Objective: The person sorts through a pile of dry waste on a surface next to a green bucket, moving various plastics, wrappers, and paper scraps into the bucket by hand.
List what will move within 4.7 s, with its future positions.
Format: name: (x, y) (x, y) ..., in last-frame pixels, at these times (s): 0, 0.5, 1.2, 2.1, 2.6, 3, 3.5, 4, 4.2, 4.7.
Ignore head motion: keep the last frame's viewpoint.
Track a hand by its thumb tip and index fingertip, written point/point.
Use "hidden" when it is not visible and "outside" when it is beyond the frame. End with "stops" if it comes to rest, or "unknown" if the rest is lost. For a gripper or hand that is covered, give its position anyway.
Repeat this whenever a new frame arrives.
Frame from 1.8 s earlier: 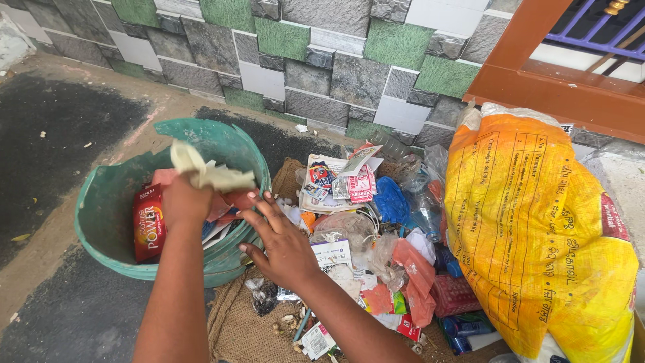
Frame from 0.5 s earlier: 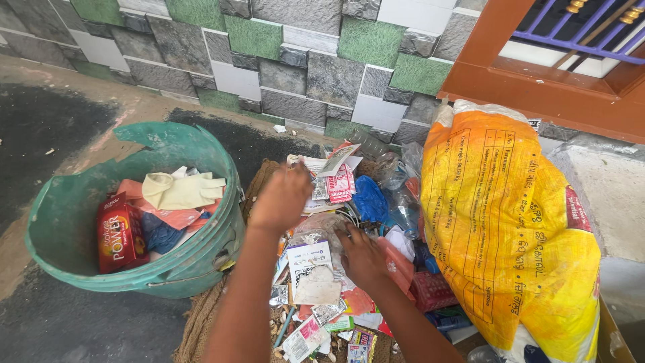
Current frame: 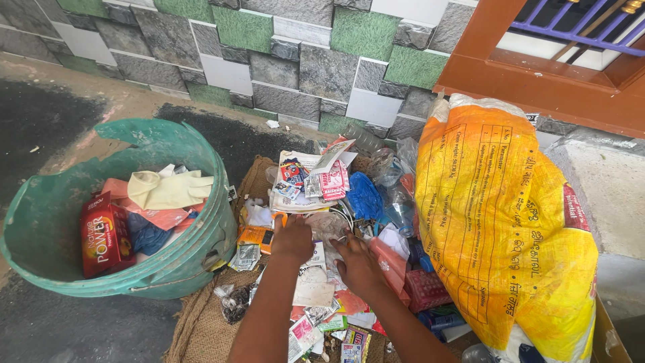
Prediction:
crumpled beige plastic bag: (326, 226) (325, 210) (171, 127) (160, 194) (156, 196) (115, 201) (155, 190) stops
left hand: (312, 244)/(306, 229) (313, 203)/(315, 195) (152, 130)/(148, 122) (142, 203)/(137, 186) (191, 239)/(181, 210) (184, 179)/(177, 175) (289, 206)/(289, 196) (289, 228)/(288, 216) (278, 228)/(277, 212) (282, 223)/(282, 205)
right hand: (339, 263)/(333, 240) (348, 248)/(342, 230) (226, 242)/(216, 208) (204, 267)/(184, 225) (209, 267)/(185, 224) (226, 270)/(197, 224) (320, 270)/(317, 239) (318, 272)/(319, 246) stops

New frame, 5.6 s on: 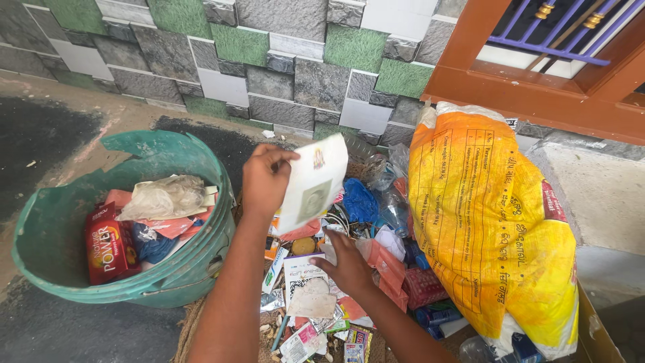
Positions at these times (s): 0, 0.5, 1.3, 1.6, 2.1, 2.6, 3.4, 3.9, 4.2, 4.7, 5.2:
white card with green picture: (313, 185) (251, 167) (136, 209) (154, 216) (142, 219) (143, 218) (150, 220) stops
small salmon-pink scrap: (302, 231) (302, 231) (302, 231) (302, 231) (302, 231) (302, 231) (302, 231) (302, 231) (302, 231) (315, 210) (295, 151)
left hand: (285, 165)/(295, 154) (179, 150)/(180, 137) (92, 213)/(45, 217) (104, 216)/(74, 204) (195, 246)/(181, 216) (193, 251)/(185, 220) (284, 170)/(283, 164) (297, 246)/(299, 232) (296, 243)/(299, 232) (305, 220)/(308, 218) (283, 160)/(285, 157)
right hand: (312, 261)/(327, 230) (298, 211)/(310, 190) (182, 242)/(180, 200) (184, 241)/(178, 206) (185, 243)/(183, 218) (188, 244)/(187, 220) (314, 251)/(311, 221) (328, 263)/(328, 231) (327, 263)/(328, 232) (330, 265)/(329, 237) (288, 233)/(287, 213)

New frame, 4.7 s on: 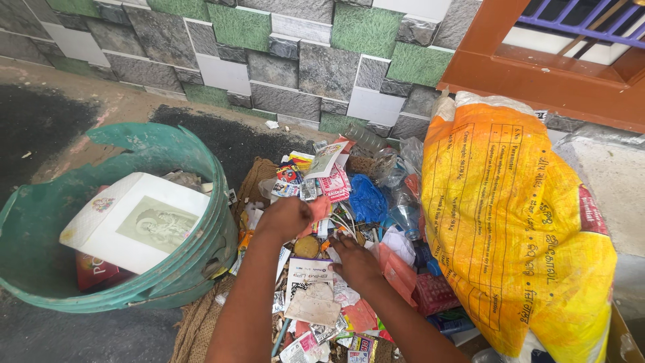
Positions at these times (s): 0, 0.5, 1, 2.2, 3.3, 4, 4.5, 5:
small salmon-pink scrap: (317, 210) (294, 149) (139, 151) (194, 186) stops
translucent white plastic piece: hidden hidden hidden hidden (343, 257) (323, 198) (306, 220) (306, 220)
stained paper with handwriting: (311, 291) (311, 291) (311, 291) (311, 291) (303, 277) (275, 209) (255, 230) (255, 230)
pink and white sachet: (303, 349) (303, 349) (303, 349) (303, 349) (303, 349) (303, 349) (298, 341) (327, 273)
long salmon-pink plastic bag: (395, 271) (395, 271) (395, 271) (395, 271) (374, 264) (366, 205) (372, 244) (372, 244)
flat salmon-pink wrapper: (359, 316) hidden hidden hidden (354, 310) (335, 239) (318, 246) (318, 246)
left hand: (305, 222)/(309, 220) (279, 160)/(282, 157) (127, 162)/(129, 162) (256, 172)/(255, 168) (331, 315)/(353, 269) (316, 240)/(331, 205) (298, 279)/(314, 246) (294, 261)/(303, 254)
right hand: (332, 269)/(332, 238) (285, 239)/(284, 218) (163, 262)/(166, 237) (264, 246)/(258, 214) (369, 329)/(361, 279) (363, 246)/(352, 212) outside/(289, 362) (338, 301)/(312, 285)

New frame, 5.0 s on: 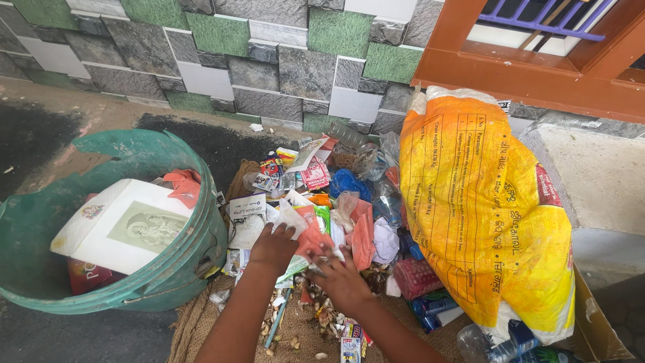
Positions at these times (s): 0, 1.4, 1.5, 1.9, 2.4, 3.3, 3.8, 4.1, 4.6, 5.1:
translucent white plastic piece: (289, 217) (284, 225) (285, 227) (299, 217) (280, 177) (132, 181) (130, 187) (134, 198) (132, 190) (132, 190)
left hand: (284, 254)/(292, 247) (273, 264)/(277, 254) (277, 267)/(281, 253) (289, 253)/(292, 234) (281, 203)/(283, 198) (170, 199)/(167, 194) (180, 217)/(167, 191) (187, 225)/(168, 203) (193, 227)/(196, 213) (179, 219)/(182, 211)
right hand: (329, 289)/(302, 276) (310, 267)/(304, 244) (305, 268)/(298, 243) (308, 259)/(307, 232) (291, 237)/(290, 201) (181, 258)/(166, 229) (182, 258)/(170, 230) (184, 258)/(172, 229) (190, 255)/(177, 225) (191, 252)/(177, 218)

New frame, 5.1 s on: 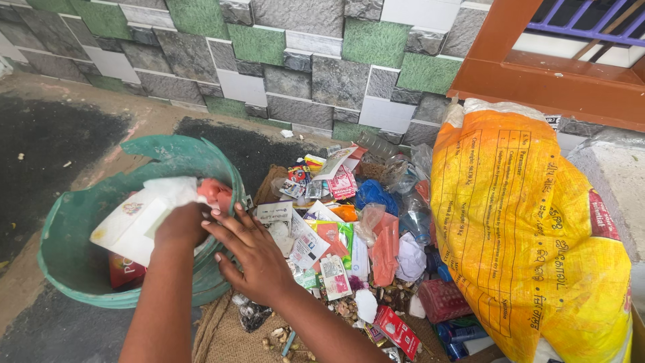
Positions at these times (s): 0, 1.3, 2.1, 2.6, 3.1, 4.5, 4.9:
stained paper with handwriting: (276, 224) (276, 224) (268, 226) (272, 223) (265, 225) (90, 189) (153, 217)
white printed wrapper: (305, 243) (305, 243) (310, 240) (315, 237) (311, 241) (288, 257) (288, 257)
left hand: (210, 222)/(214, 214) (277, 268)/(275, 263) (277, 267)/(284, 250) (280, 255)/(283, 250) (278, 258)/(281, 250) (90, 200)/(81, 176) (134, 220)/(129, 202)
right hand: (218, 257)/(208, 223) (311, 289)/(297, 262) (313, 291)/(301, 262) (316, 283)/(310, 254) (316, 285)/(312, 258) (174, 272)/(183, 242) (174, 271)/(184, 240)

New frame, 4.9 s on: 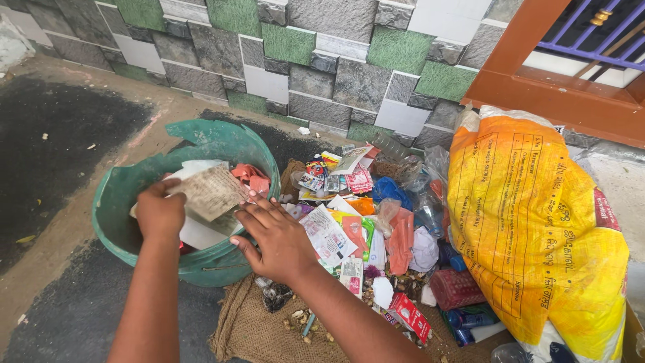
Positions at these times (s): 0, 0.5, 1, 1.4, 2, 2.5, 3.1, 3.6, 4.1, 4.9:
stained paper with handwriting: (209, 193) (221, 195) (215, 202) (217, 201) (237, 199) stops
white printed wrapper: (328, 236) (328, 236) (328, 236) (328, 236) (328, 236) (336, 236) (333, 228) (348, 187) (239, 125) (169, 198)
left hand: (181, 198)/(175, 181) (216, 222)/(216, 204) (212, 243)/(218, 217) (216, 242)/(219, 219) (256, 155)/(265, 146) (310, 247)/(311, 244) (305, 255)/(316, 241) (327, 210)/(343, 191) (217, 142)/(219, 137) (160, 205)/(145, 198)
right hand: (233, 239)/(239, 213) (233, 241)/(239, 214) (236, 241)/(240, 216) (239, 241)/(240, 214) (303, 242)/(291, 206) (345, 274)/(340, 245) (340, 265)/(341, 242) (355, 229)/(358, 215) (274, 218)/(271, 183) (280, 232)/(259, 194)

